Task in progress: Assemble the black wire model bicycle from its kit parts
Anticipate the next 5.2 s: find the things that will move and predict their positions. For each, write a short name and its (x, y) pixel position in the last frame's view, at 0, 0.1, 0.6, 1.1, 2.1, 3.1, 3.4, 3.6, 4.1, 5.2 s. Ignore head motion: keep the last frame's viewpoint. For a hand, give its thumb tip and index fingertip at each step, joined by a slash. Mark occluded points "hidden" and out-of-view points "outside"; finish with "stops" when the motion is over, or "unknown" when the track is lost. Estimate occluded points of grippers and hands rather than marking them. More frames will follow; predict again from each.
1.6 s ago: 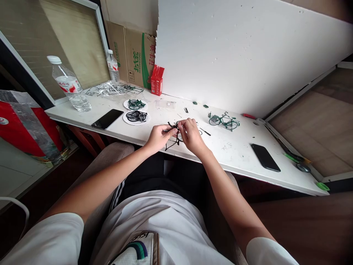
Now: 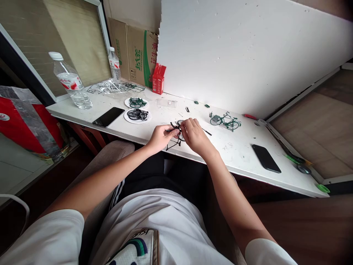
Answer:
black model bicycle frame: (174, 137) (174, 137) (174, 138) (174, 139) (174, 136) (180, 132) (179, 132) stops

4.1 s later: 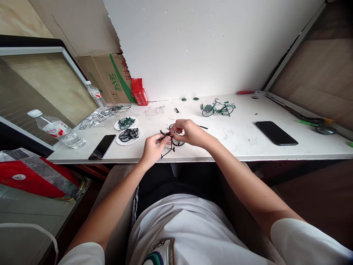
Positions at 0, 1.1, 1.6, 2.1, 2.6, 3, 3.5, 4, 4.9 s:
black model bicycle frame: (168, 143) (169, 145) (168, 144) (166, 141) (166, 141) (168, 140) (161, 135) (161, 137) (160, 139)
small black screwdriver: (203, 127) (203, 127) (203, 127) (201, 124) (182, 114) (173, 120) (179, 125) (186, 125) (188, 133)
left hand: (171, 136)/(171, 137) (169, 137)/(171, 136) (167, 136)/(169, 135) (166, 133)/(167, 132) (166, 132)/(166, 130) (167, 132)/(167, 130) (159, 127)/(157, 129) stops
right hand: (174, 135)/(172, 136) (170, 133)/(170, 137) (194, 119)/(192, 121) (205, 124)/(204, 126) (185, 106)/(183, 111) (173, 115)/(173, 120) (179, 117)/(179, 121) (186, 126)/(188, 122) (176, 185)/(177, 187)

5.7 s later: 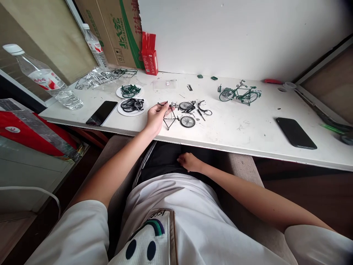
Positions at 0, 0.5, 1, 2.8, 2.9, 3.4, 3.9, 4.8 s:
left hand: (171, 102)/(167, 104) (172, 103)/(167, 104) (172, 103)/(167, 104) (173, 105)/(169, 105) (173, 105)/(169, 106) (174, 105)/(169, 106) (175, 107)/(170, 107) (175, 109)/(170, 108)

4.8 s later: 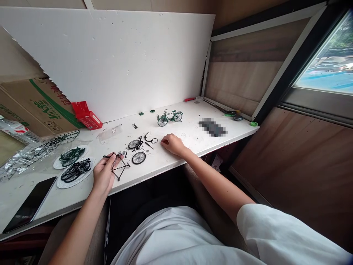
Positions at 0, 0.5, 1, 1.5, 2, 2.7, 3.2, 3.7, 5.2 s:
black model bicycle frame: (119, 165) (120, 164) (125, 167) (122, 170) (124, 173) (132, 168) (128, 165) (121, 164) (119, 171)
left hand: (117, 155)/(115, 155) (118, 155)/(117, 154) (123, 157)/(123, 154) (122, 159)/(121, 157) (125, 161)/(125, 158) (133, 157)/(133, 155) (128, 157)/(127, 154) (121, 157)/(118, 151) (119, 161)/(119, 156)
right hand: (162, 143)/(163, 144) (160, 135)/(162, 141) (157, 146)/(158, 146) (153, 150)/(151, 152) (156, 148)/(155, 149) (137, 141)/(142, 146) (128, 144)/(131, 148) (122, 150)/(124, 154) (118, 156)/(121, 158)

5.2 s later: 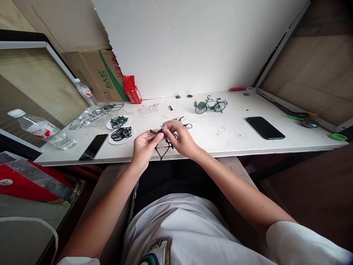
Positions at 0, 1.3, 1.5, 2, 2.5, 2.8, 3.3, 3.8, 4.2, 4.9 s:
black model bicycle frame: (162, 144) (164, 144) (164, 145) (164, 145) (164, 145) (164, 145) (157, 141) (162, 144) (158, 141) (154, 141)
small black screwdriver: (183, 129) (183, 129) (183, 129) (183, 129) (183, 129) (183, 129) (183, 129) (183, 126) (174, 117) (163, 121)
left hand: (164, 134)/(162, 130) (165, 136)/(163, 132) (165, 137)/(163, 132) (163, 137)/(161, 132) (162, 137)/(161, 132) (162, 136)/(161, 132) (156, 133)/(153, 130) (162, 137)/(159, 134) (162, 136)/(158, 132) (161, 137)/(156, 133)
right hand: (164, 129)/(164, 132) (165, 130)/(166, 134) (165, 131)/(165, 134) (167, 129)/(163, 135) (168, 127)/(162, 134) (170, 126)/(163, 131) (188, 125)/(186, 127) (180, 124)/(181, 128) (174, 110)/(174, 109) (164, 114)/(163, 107)

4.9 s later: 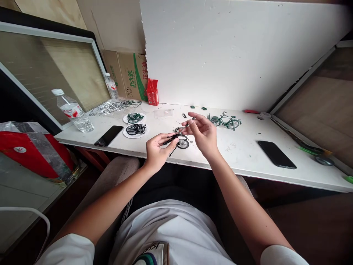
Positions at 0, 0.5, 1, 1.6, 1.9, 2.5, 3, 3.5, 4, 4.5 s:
black model bicycle frame: (172, 142) (175, 143) (175, 143) (175, 144) (175, 144) (175, 145) (176, 147) stops
right hand: (190, 120)/(187, 114) (190, 122)/(188, 112) (190, 123)/(187, 114) (189, 124)/(186, 115) (188, 123)/(185, 115) (187, 126)/(183, 115) (188, 126)/(183, 116) (187, 126)/(182, 117) stops

